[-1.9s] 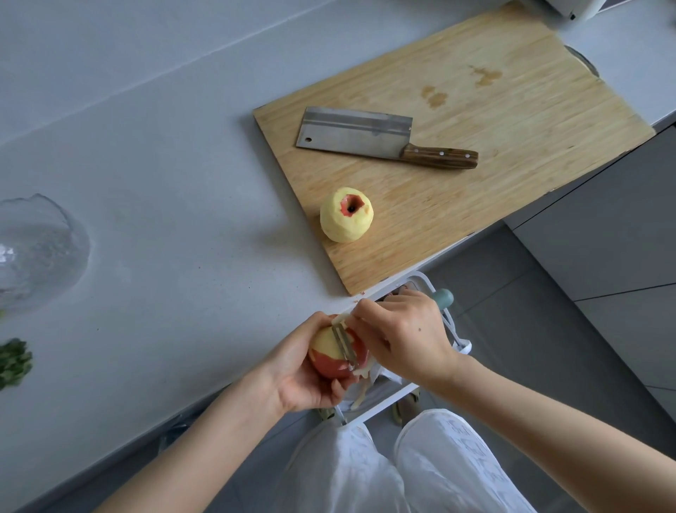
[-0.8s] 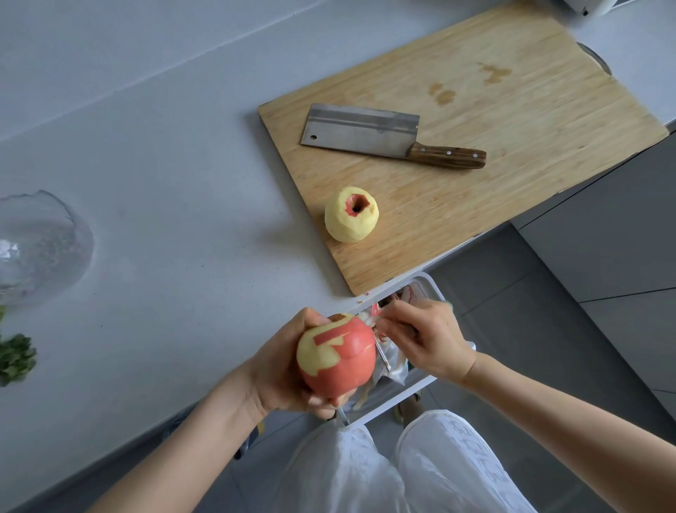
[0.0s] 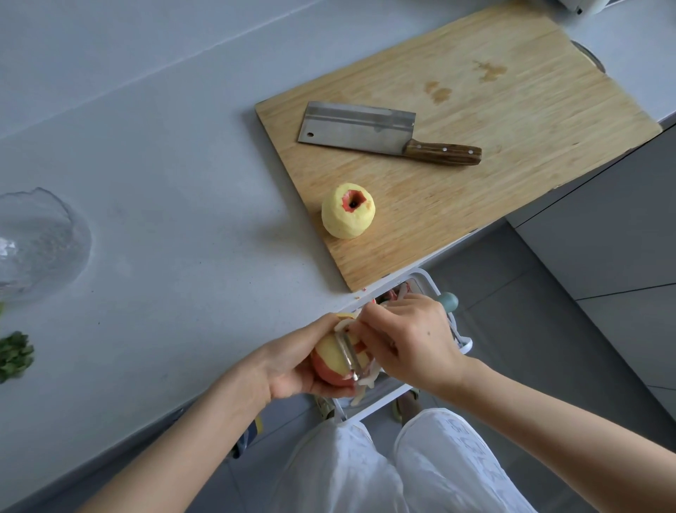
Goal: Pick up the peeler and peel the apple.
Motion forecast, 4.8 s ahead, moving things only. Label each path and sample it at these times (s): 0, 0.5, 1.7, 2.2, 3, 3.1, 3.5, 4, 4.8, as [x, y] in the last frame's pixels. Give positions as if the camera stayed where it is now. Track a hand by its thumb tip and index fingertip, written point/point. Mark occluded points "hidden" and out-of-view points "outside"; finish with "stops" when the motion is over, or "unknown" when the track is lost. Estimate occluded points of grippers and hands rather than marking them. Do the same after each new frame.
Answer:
red apple with yellow flesh: [338, 354] [347, 363] [336, 330] [338, 340] [335, 342] [334, 343] [330, 351] [334, 342] [330, 337]
white Y-peeler with teal handle: [354, 352] [371, 358] [403, 344] [407, 328] [352, 332] [354, 335] [365, 337] [369, 330] [404, 353]
left hand: [356, 322]/[371, 351] [358, 340]/[371, 367] [345, 319]/[358, 329] [342, 320]/[364, 341] [345, 325]/[365, 334] [343, 329]/[362, 336] [332, 349]/[365, 357] [332, 343]/[366, 352] [338, 322]/[349, 341]
right hand: [358, 312]/[382, 329] [365, 311]/[369, 323] [391, 299]/[384, 347] [367, 328]/[381, 332] [358, 300]/[346, 293] [358, 301]/[346, 294] [363, 297]/[349, 292] [368, 300]/[356, 296] [381, 347]/[381, 365]

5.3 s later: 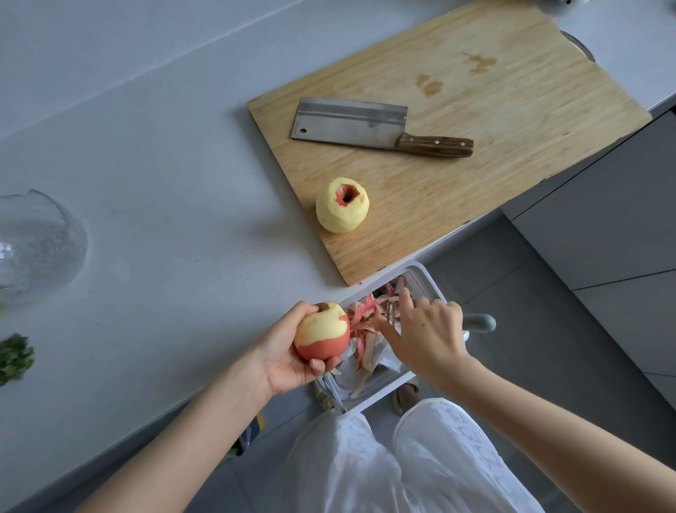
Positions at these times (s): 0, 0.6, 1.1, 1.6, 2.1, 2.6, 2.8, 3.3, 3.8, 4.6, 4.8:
red apple with yellow flesh: [322, 332] [329, 342] [335, 317] [337, 327] [332, 311] [332, 320] [329, 319] [331, 306] [339, 315] [331, 322] [330, 318]
white Y-peeler with teal handle: [399, 319] [357, 329] [376, 332] [360, 324] [378, 319] [353, 311] [360, 310] [380, 334] [384, 354] [359, 315] [371, 320]
left hand: [327, 314]/[338, 334] [334, 322]/[344, 339] [337, 309]/[362, 304] [355, 318]/[361, 324] [329, 299]/[353, 299] [335, 298]/[355, 302] [330, 297]/[349, 300] [333, 291]/[360, 288] [344, 311]/[361, 301] [336, 299]/[355, 311] [330, 295]/[358, 314]
right hand: [373, 311]/[405, 300] [361, 296]/[374, 310] [371, 306]/[372, 315] [362, 289]/[358, 294] [374, 288]/[370, 301] [367, 279]/[358, 285] [371, 276]/[363, 282] [393, 309]/[385, 320] [369, 333]/[359, 361] [362, 282]/[379, 307] [370, 290]/[383, 314]

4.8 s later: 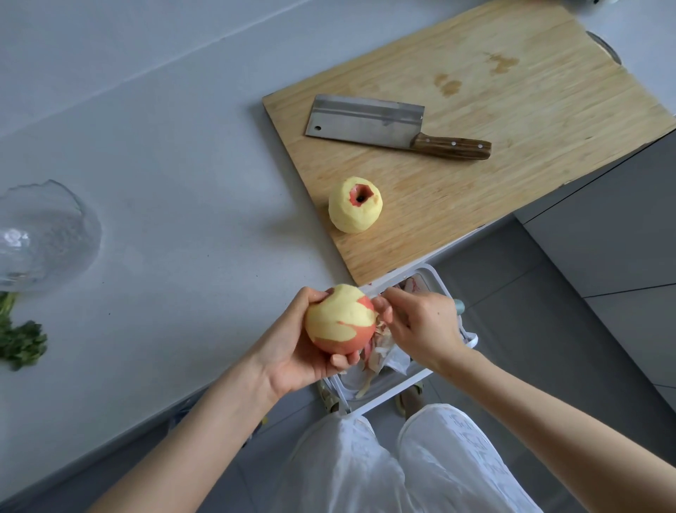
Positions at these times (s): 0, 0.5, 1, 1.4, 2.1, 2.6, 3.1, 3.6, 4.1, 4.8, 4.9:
red apple with yellow flesh: [340, 319] [335, 312] [338, 313] [354, 307] [336, 318] [335, 319] [332, 320] [334, 305] [345, 325] [341, 341] [345, 342]
white Y-peeler with teal handle: [380, 323] [377, 322] [375, 315] [368, 316] [354, 318] [378, 324] [364, 323] [380, 331] [396, 337] [371, 330] [362, 337]
left hand: [341, 297]/[369, 317] [340, 288]/[355, 301] [338, 291]/[365, 310] [360, 292]/[383, 307] [343, 294]/[363, 307] [335, 300]/[361, 316] [331, 302]/[356, 323] [336, 293]/[374, 314] [332, 307]/[351, 303] [358, 358]/[360, 331] [360, 362]/[363, 330]
right hand: [381, 292]/[392, 317] [381, 285]/[390, 323] [386, 285]/[401, 313] [383, 300]/[375, 315] [368, 286]/[380, 304] [384, 292]/[396, 312] [375, 290]/[388, 314] [385, 306]/[400, 323] [386, 310]/[378, 326] [369, 297]/[371, 301] [366, 294]/[364, 300]

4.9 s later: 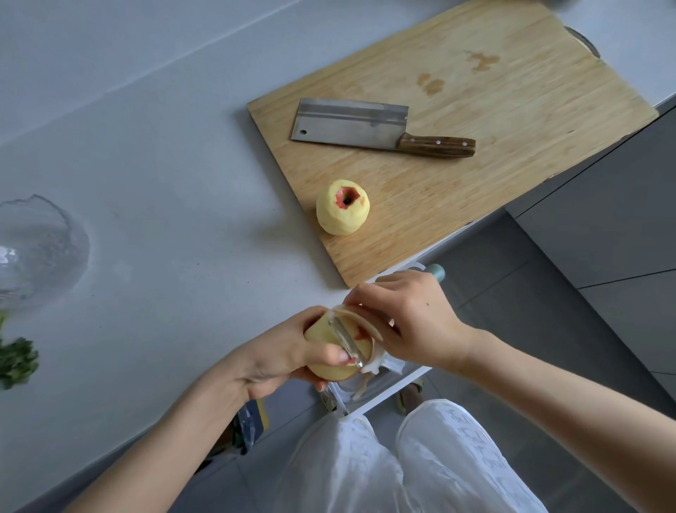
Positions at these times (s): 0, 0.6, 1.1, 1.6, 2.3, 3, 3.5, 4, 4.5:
red apple with yellow flesh: [336, 345] [334, 342] [329, 335] [338, 337] [340, 341] [334, 343] [323, 314] [326, 333] [318, 309]
white Y-peeler with teal handle: [352, 340] [366, 333] [376, 333] [364, 325] [364, 331] [359, 327] [370, 322] [347, 326] [368, 321]
left hand: [350, 364]/[354, 332] [345, 358]/[351, 329] [340, 354]/[346, 313] [348, 365]/[354, 307] [356, 369]/[357, 325] [351, 363]/[349, 322] [339, 350]/[334, 297] [332, 309]/[350, 321] [315, 295]/[344, 285]
right hand: [354, 296]/[353, 302] [360, 297]/[361, 306] [366, 308]/[379, 327] [356, 291]/[371, 316] [357, 298]/[354, 304] [347, 294]/[348, 307] [368, 314]/[363, 307] [374, 310]/[369, 304] [391, 320]/[379, 317]

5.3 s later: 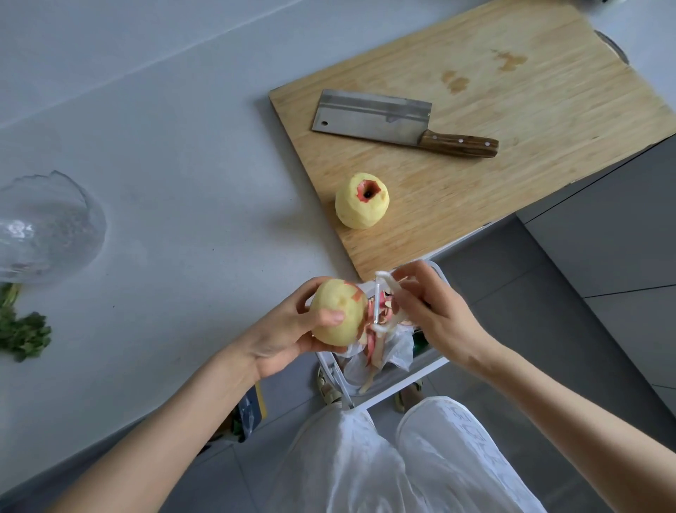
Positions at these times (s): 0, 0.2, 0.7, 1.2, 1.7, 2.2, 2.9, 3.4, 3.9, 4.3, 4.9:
red apple with yellow flesh: [338, 312] [346, 322] [342, 318] [350, 327] [350, 318] [354, 323] [353, 326] [347, 312] [352, 326] [345, 303] [354, 335]
white Y-peeler with teal handle: [387, 304] [364, 317] [393, 307] [373, 319] [385, 309] [393, 316] [388, 319] [387, 313] [386, 315] [388, 326] [369, 321]
left hand: [351, 328]/[353, 293] [350, 346]/[368, 296] [355, 335]/[362, 298] [378, 359]/[375, 314] [367, 364]/[370, 292] [367, 371]/[367, 302] [369, 373]/[370, 307] [379, 356]/[361, 285] [365, 373]/[361, 299] [366, 345]/[350, 279] [365, 304]/[383, 319]
right hand: [394, 291]/[388, 286] [369, 287]/[363, 283] [401, 274]/[396, 279] [377, 278]/[377, 287] [386, 275]/[386, 281] [393, 275]/[395, 286] [390, 285]/[388, 292] [383, 287]/[388, 304] [384, 284]/[385, 289] [390, 307]/[392, 314] [378, 280]/[377, 287]

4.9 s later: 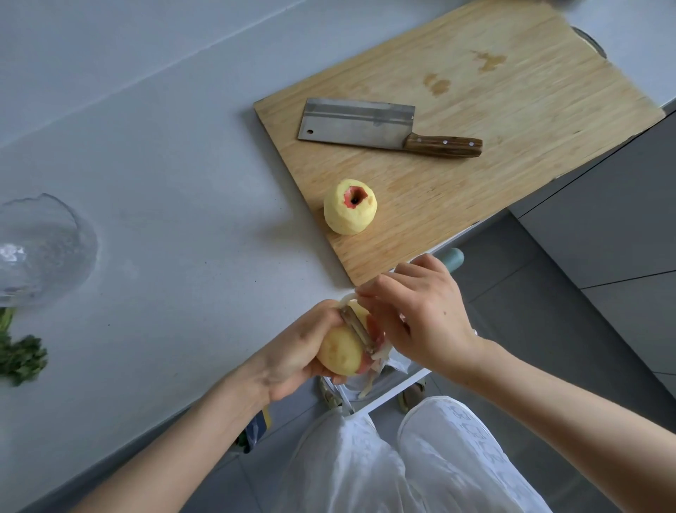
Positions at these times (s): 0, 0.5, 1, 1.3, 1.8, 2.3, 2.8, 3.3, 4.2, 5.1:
red apple with yellow flesh: [345, 342] [342, 327] [346, 340] [344, 336] [353, 330] [346, 324] [334, 317] [334, 321] [353, 347] [349, 333]
white Y-peeler with teal handle: [360, 327] [387, 333] [369, 328] [393, 317] [383, 315] [399, 314] [394, 322] [395, 325] [406, 311] [390, 325]
left hand: [354, 311]/[374, 324] [336, 312]/[356, 305] [353, 332]/[359, 311] [342, 335]/[351, 305] [366, 336]/[363, 298] [363, 328]/[354, 290] [345, 311]/[334, 285] [351, 313]/[338, 294] [363, 341]/[371, 321] [359, 326]/[374, 307]
right hand: [367, 286]/[367, 293] [393, 307]/[397, 319] [373, 292]/[375, 297] [397, 300]/[386, 305] [369, 308]/[360, 310] [391, 307]/[381, 310] [404, 300]/[408, 311] [400, 308]/[412, 294] [399, 320]/[402, 334] [384, 300]/[383, 295]

